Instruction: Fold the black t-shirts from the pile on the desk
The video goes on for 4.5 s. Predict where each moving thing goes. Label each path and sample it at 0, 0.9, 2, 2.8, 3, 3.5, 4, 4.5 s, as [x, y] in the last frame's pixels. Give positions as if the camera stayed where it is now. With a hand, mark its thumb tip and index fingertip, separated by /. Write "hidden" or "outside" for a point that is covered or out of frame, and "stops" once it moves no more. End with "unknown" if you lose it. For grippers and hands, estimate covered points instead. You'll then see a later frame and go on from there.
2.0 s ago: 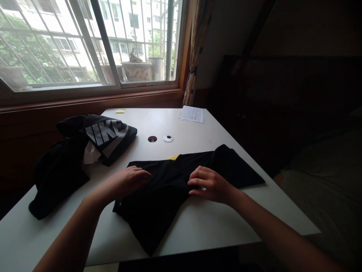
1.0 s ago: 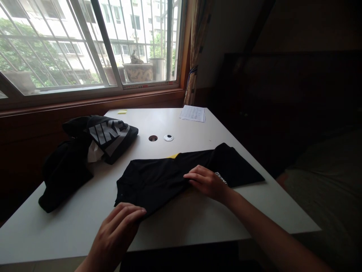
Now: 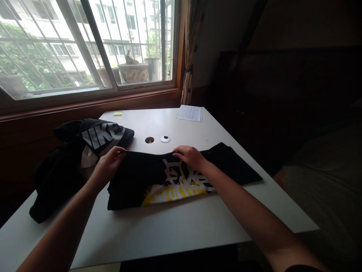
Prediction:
left hand: [127, 155]/[126, 153] [124, 168]/[122, 158] [135, 160]/[132, 163] [134, 161]/[130, 163] [133, 160]/[129, 162] [132, 171]/[129, 166] [104, 207]/[111, 201] unknown
right hand: [174, 155]/[172, 153] [186, 153]/[187, 152] [217, 149]/[224, 150] [223, 143]/[226, 141] [219, 145]/[223, 140] [225, 153]/[231, 147] [236, 160]/[236, 155] [241, 166]/[241, 166]

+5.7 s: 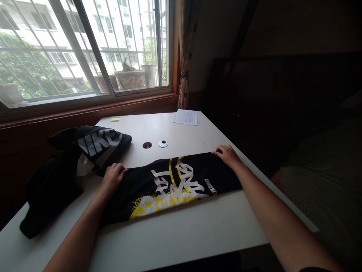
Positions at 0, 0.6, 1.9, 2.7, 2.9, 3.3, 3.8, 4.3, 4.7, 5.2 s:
left hand: [127, 170]/[125, 172] [122, 169]/[122, 171] [146, 168]/[145, 159] [134, 170]/[132, 168] [130, 169]/[125, 170] [125, 168]/[120, 170] [130, 170]/[132, 162] [153, 178]/[149, 164] [152, 177]/[148, 164] [149, 175]/[143, 163]
right hand: [213, 151]/[216, 153] [217, 149]/[217, 151] [217, 150]/[219, 150] [218, 149]/[219, 150] [218, 149]/[219, 150] [218, 150]/[220, 150] [218, 149]/[220, 150] [218, 149]/[220, 150] [219, 147]/[220, 148] [178, 172]/[175, 160]

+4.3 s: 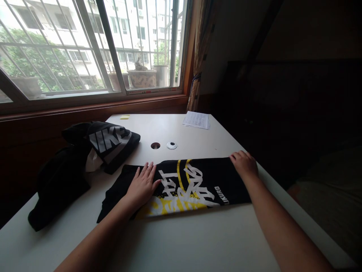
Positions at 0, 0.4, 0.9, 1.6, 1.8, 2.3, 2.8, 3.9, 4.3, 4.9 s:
left hand: [160, 181]/[158, 166] [160, 179]/[156, 165] [157, 177]/[151, 163] unknown
right hand: [231, 156]/[233, 157] [232, 154]/[234, 156] [188, 177]/[184, 163] [233, 154]/[235, 153] [232, 154]/[233, 151] [234, 153]/[231, 153] [203, 165]/[200, 157] [227, 157]/[228, 150] [234, 163]/[236, 156] [237, 165]/[238, 158]

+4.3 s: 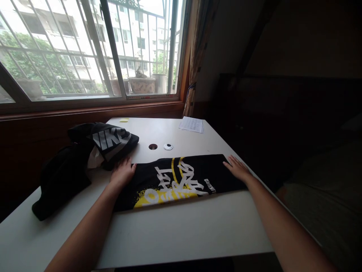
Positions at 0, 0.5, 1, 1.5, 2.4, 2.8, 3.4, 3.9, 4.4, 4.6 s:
black t-shirt with white and yellow print: [176, 180] [176, 180] [176, 180] [176, 180] [178, 181] [180, 181] [186, 182] [159, 183] [161, 184] [162, 184]
left hand: [135, 164]/[130, 158] [135, 164]/[131, 158] [132, 170]/[132, 161] [128, 167]/[130, 160] [129, 167]/[131, 161] [132, 168]/[134, 162] [135, 166]/[137, 162] [134, 166]/[137, 162] [136, 168]/[139, 162] [137, 171]/[140, 162]
right hand: [224, 163]/[226, 157] [227, 165]/[228, 159] [229, 166]/[228, 161] [231, 169]/[230, 164] [229, 171]/[235, 172] unknown

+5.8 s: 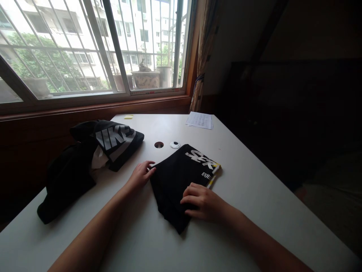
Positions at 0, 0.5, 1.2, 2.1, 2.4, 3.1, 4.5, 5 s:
black t-shirt with white and yellow print: [183, 184] [184, 182] [184, 184] [181, 187] [182, 187] [181, 188] [185, 184] [190, 184]
left hand: [155, 169]/[155, 165] [156, 171]/[155, 171] [155, 170]/[152, 165] [149, 173]/[155, 167] [158, 174]/[167, 168] [167, 188]/[169, 170] [156, 175]/[154, 161] [157, 175]/[159, 164]
right hand: [186, 212]/[183, 205] [187, 206]/[185, 207] [197, 207]/[195, 206] [186, 230]/[188, 231] [190, 194]/[183, 187] [211, 173]/[213, 164] [223, 169]/[220, 168] [194, 188]/[191, 171]

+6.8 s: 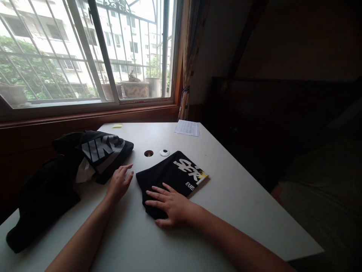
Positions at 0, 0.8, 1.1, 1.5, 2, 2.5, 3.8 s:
black t-shirt with white and yellow print: [169, 182] [208, 186] [208, 186] [228, 183] [238, 184] [237, 181] [241, 181]
left hand: [133, 172]/[134, 166] [135, 173]/[137, 170] [136, 175]/[137, 171] [137, 177]/[138, 172] [139, 178]/[140, 173] [139, 179]/[141, 175] [130, 171]/[132, 164]
right hand: [156, 226]/[146, 204] [207, 182]/[200, 172] [189, 179]/[187, 170] [221, 171]/[223, 165] [225, 174]/[226, 166] [197, 169]/[197, 160] [184, 178]/[186, 168]

